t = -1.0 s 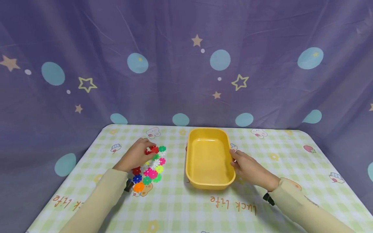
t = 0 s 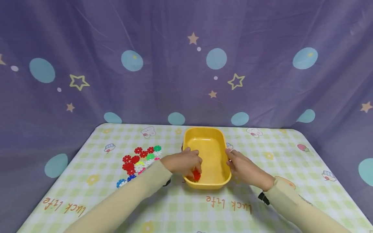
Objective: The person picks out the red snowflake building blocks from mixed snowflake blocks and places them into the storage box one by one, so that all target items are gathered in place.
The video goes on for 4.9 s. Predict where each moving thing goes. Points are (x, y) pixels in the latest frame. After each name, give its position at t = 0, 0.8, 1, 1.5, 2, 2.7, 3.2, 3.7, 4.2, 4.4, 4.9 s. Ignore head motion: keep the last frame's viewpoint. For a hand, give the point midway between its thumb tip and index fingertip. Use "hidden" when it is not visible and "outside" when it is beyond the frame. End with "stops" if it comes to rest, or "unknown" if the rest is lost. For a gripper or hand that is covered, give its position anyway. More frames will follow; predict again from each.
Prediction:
red snowflake block: (144, 154) (144, 154) (144, 154) (144, 154) (142, 154) (142, 154) (178, 152) (197, 163) stops
left hand: (193, 178) (175, 156) (152, 153) (140, 156) (140, 156) (142, 156) (176, 154) (194, 166) (193, 168) (194, 169) (195, 170)

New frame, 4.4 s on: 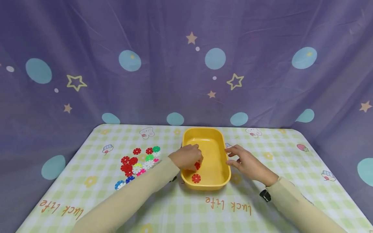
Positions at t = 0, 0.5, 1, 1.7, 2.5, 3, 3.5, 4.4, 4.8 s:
red snowflake block: (133, 161) (133, 161) (133, 161) (133, 161) (138, 159) (137, 161) (163, 149) (196, 157) (195, 158)
left hand: (193, 170) (195, 171) (173, 143) (131, 162) (135, 162) (136, 164) (159, 153) (193, 161) (193, 155)

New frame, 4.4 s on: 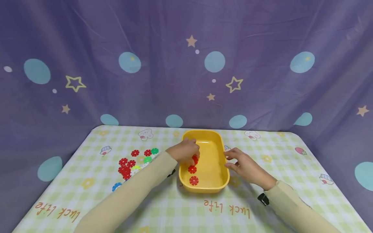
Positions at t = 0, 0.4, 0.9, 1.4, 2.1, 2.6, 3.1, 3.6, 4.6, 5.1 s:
red snowflake block: (147, 153) (147, 153) (147, 153) (147, 153) (145, 152) (143, 155) (141, 158) (140, 156) (165, 147) (194, 151)
left hand: (191, 163) (192, 157) (156, 149) (144, 154) (143, 154) (141, 155) (138, 159) (139, 161) (161, 148) (191, 151)

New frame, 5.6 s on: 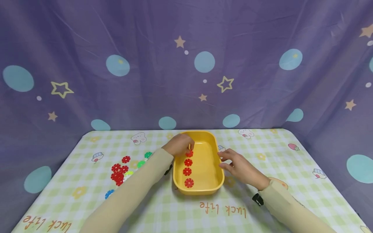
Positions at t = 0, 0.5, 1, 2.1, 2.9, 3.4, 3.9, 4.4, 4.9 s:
red snowflake block: (126, 159) (126, 159) (126, 159) (126, 159) (131, 163) (131, 166) (167, 150) (191, 151) (191, 148)
left hand: (187, 152) (187, 148) (139, 148) (123, 162) (129, 164) (132, 168) (165, 153) (189, 152) (188, 150)

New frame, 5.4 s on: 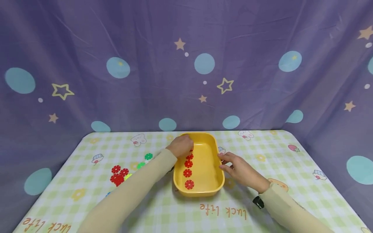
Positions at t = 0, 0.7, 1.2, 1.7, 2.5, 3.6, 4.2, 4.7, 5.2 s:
red snowflake block: (117, 179) (117, 179) (117, 179) (117, 179) (123, 177) (117, 175) (119, 174) (128, 166) (186, 159)
left hand: (185, 152) (186, 149) (137, 157) (117, 181) (123, 180) (114, 176) (120, 177) (126, 169) (183, 164)

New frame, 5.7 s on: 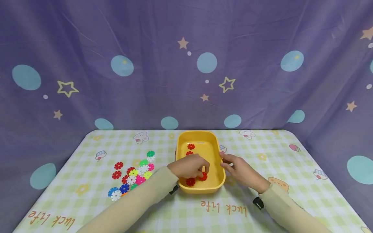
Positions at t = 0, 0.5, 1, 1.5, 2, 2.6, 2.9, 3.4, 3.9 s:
red snowflake block: (117, 175) (117, 175) (117, 175) (117, 175) (116, 174) (116, 174) (116, 175) (136, 165) (181, 158)
left hand: (201, 176) (201, 175) (164, 161) (120, 174) (114, 177) (112, 176) (114, 178) (134, 168) (178, 160)

